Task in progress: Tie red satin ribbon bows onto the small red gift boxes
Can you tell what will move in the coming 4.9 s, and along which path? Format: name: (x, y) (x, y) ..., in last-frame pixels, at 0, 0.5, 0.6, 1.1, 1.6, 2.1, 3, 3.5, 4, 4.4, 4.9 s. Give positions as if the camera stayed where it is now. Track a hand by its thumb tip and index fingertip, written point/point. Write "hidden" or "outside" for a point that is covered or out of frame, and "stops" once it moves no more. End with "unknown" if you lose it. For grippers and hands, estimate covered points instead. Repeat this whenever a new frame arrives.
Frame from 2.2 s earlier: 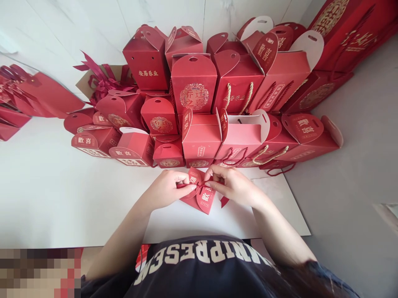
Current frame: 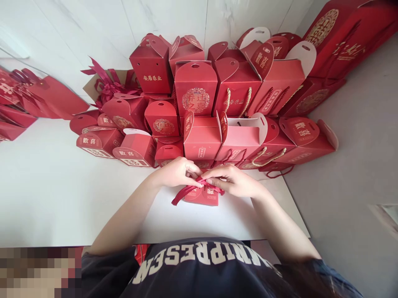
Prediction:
left hand: (203, 188)/(204, 183) (205, 184)/(200, 184) (205, 182)/(201, 183) (205, 184)/(199, 181) (202, 181)/(197, 180) (205, 183)/(195, 180) (197, 181)/(200, 186) (196, 185)/(198, 185) (189, 182)/(191, 187) (190, 186)/(189, 193) (183, 186)/(183, 188)
right hand: (208, 181)/(199, 184) (206, 181)/(202, 177) (207, 181)/(206, 176) (207, 175)/(207, 179) (204, 182)/(205, 181) (212, 185)/(205, 187) (209, 182)/(207, 182) (203, 184)/(203, 186) (204, 185)/(203, 185) (208, 181)/(211, 186) (219, 179)/(220, 183)

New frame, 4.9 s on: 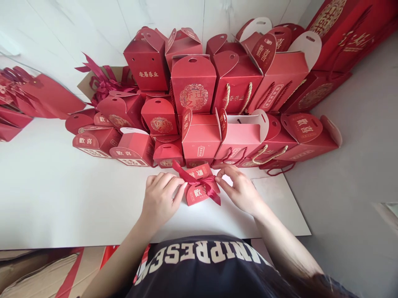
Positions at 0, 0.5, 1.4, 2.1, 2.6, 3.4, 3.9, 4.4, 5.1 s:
small red gift box with gold characters: (199, 184) (199, 183) (199, 186) (193, 192) (195, 195) (193, 186) stops
red satin ribbon: (200, 182) (201, 182) (198, 186) (194, 190) (196, 193) (194, 185) (193, 183) (189, 184) (193, 182)
left hand: (182, 186)/(183, 188) (190, 186)/(194, 187) (186, 185)/(190, 188) (187, 185)/(181, 193) (192, 194)/(181, 197) (193, 192)/(175, 188) (189, 186)/(174, 186) (188, 175)/(176, 186) (190, 183)/(178, 183)
right hand: (219, 177)/(220, 182) (216, 177)/(212, 172) (211, 180)/(212, 182) (206, 190)/(208, 188) (206, 194)/(205, 193) (203, 184)/(210, 190) (204, 178)/(207, 185) (204, 189)/(207, 192) (222, 192)/(219, 189)

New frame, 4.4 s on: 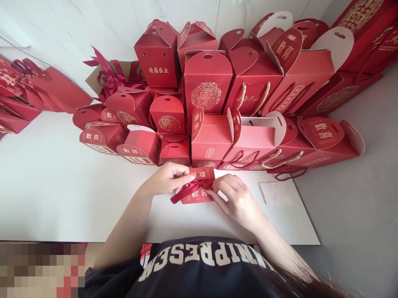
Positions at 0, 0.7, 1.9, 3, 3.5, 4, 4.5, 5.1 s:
red satin ribbon: (197, 185) (200, 184) (199, 185) (201, 179) (203, 178) (203, 181) (204, 180) (200, 181)
left hand: (195, 177)/(183, 187) (197, 185)/(184, 184) (195, 187)/(181, 187) (197, 176)/(180, 181) (200, 174)/(181, 180) (200, 177)/(182, 174) (206, 179)/(184, 178) (204, 175)/(187, 177)
right hand: (212, 192)/(214, 195) (230, 196)/(227, 193) (212, 179)/(216, 187) (180, 212)/(172, 196) (184, 214)/(183, 209) (211, 223)/(191, 213) (225, 182)/(222, 181) (223, 197)/(224, 182)

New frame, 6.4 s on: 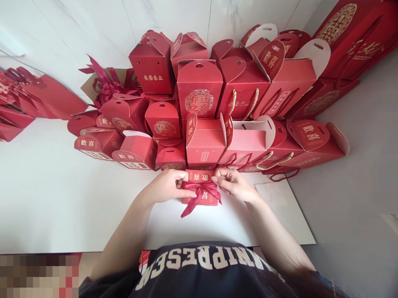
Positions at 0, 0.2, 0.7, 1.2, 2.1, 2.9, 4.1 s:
left hand: (197, 195)/(178, 188) (197, 195)/(179, 189) (194, 181)/(183, 190) (195, 180)/(183, 189) (195, 179)/(182, 187) (197, 181)/(186, 190) (197, 183)/(187, 190)
right hand: (212, 177)/(222, 186) (213, 177)/(219, 184) (207, 188)/(210, 190) (213, 189)/(203, 184) (217, 189)/(211, 191) (214, 187)/(222, 192) (212, 186)/(213, 186)

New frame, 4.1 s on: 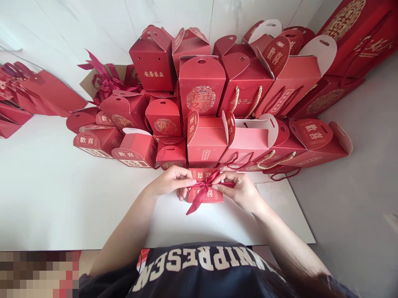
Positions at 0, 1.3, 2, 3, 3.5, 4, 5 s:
small red gift box with gold characters: (205, 185) (203, 187) (203, 186) (194, 184) stops
red satin ribbon: (205, 185) (202, 187) (203, 186) (195, 183) (193, 183) (195, 183) (191, 183)
left hand: (197, 182)/(188, 189) (194, 185)/(187, 190) (195, 185)/(187, 190) (177, 177)/(188, 179) (182, 178)/(192, 176) (191, 182)/(178, 186) (187, 178)/(174, 189)
right hand: (213, 185)/(214, 185) (219, 175)/(215, 174) (214, 181)/(219, 187) (209, 175)/(213, 183) (205, 190)/(208, 190) (208, 185)/(214, 189) (210, 185)/(209, 177)

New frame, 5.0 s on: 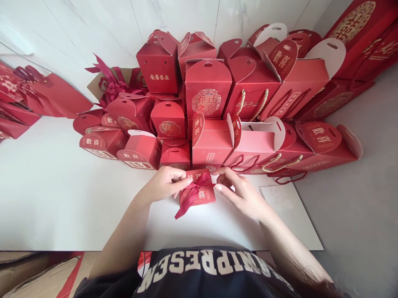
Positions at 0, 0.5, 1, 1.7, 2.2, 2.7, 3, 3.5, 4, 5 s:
small red gift box with gold characters: (197, 188) (197, 188) (195, 189) (194, 191) (191, 195) (190, 194) (191, 195) (196, 191) (195, 188) (194, 192)
red satin ribbon: (195, 185) (196, 186) (195, 186) (193, 188) (191, 192) (189, 192) (192, 192) (195, 190) (195, 187) (194, 190)
left hand: (192, 180)/(179, 191) (189, 179)/(176, 187) (192, 180)/(173, 186) (190, 173)/(177, 186) (190, 178)/(178, 187) (188, 182)/(177, 189) (188, 182)/(177, 190) (188, 182)/(180, 189) (187, 181)/(178, 188) (180, 199)/(186, 191)
right hand: (215, 188)/(214, 180) (208, 189)/(208, 179) (206, 183)/(214, 191) (226, 185)/(234, 193) (206, 184)/(197, 178) (205, 188)/(206, 190) (207, 184)/(210, 194) (209, 181)/(212, 191) (211, 182)/(217, 191) (207, 185)/(209, 194)

